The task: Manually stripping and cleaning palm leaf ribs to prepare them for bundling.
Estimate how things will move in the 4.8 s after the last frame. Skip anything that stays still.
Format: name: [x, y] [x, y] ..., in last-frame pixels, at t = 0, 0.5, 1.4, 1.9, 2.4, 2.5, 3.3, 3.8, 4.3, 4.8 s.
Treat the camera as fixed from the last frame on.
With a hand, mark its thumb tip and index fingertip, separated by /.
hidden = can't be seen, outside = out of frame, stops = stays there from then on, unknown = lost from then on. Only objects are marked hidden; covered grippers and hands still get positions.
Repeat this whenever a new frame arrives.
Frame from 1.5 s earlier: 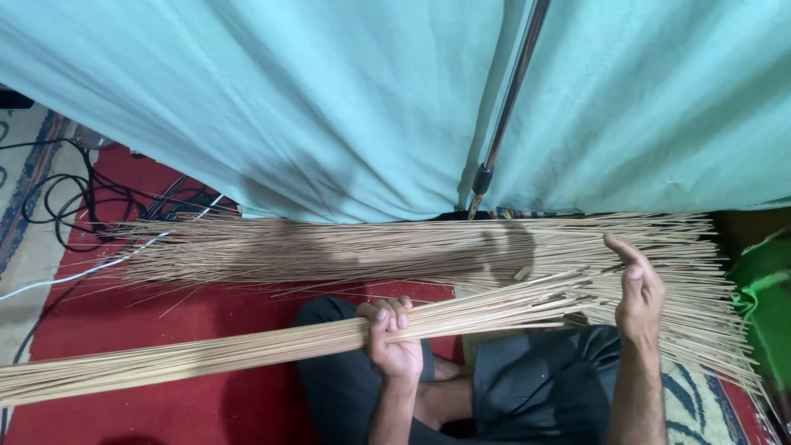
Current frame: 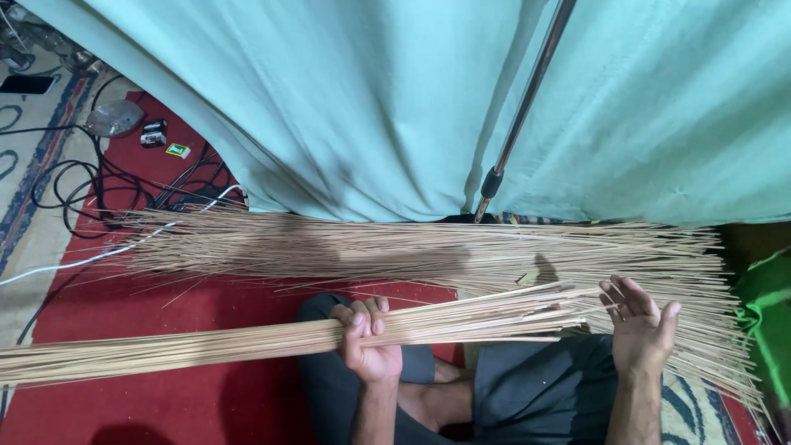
bundle of palm leaf ribs: [284, 341] [287, 338] [280, 338] [286, 334] [286, 342] [287, 343] [285, 342] [287, 338] [291, 348] [304, 326]
left hand: [361, 318]/[353, 323] [371, 320]/[363, 322] [374, 327]/[365, 329] [378, 325]/[369, 326] [384, 337]/[371, 331] [386, 339]/[373, 332] [398, 329]/[384, 327] [401, 326]/[389, 328] [418, 321]/[407, 323] [478, 383]/[462, 369]
right hand: [678, 308]/[621, 283] [616, 302]/[584, 268] [579, 299]/[524, 278] [636, 305]/[570, 274] [590, 311]/[557, 269] [621, 311]/[584, 264] [604, 303]/[557, 282] [586, 300]/[555, 278] [480, 314]/[476, 298] [505, 300]/[503, 295]

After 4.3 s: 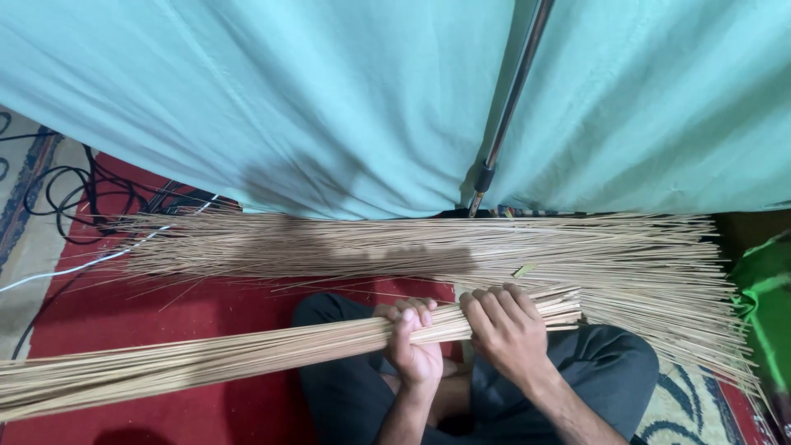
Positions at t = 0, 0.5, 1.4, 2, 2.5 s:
bundle of palm leaf ribs: [282, 349] [295, 326] [333, 341] [356, 349] [400, 343]
left hand: [411, 316]/[400, 319] [472, 377]/[455, 364] [414, 324]/[410, 322] [444, 350]/[438, 333] [406, 344]/[404, 338]
right hand: [473, 307]/[468, 291] [498, 292]/[495, 287] [521, 326]/[514, 299] [485, 334]/[478, 320] [531, 346]/[524, 329]

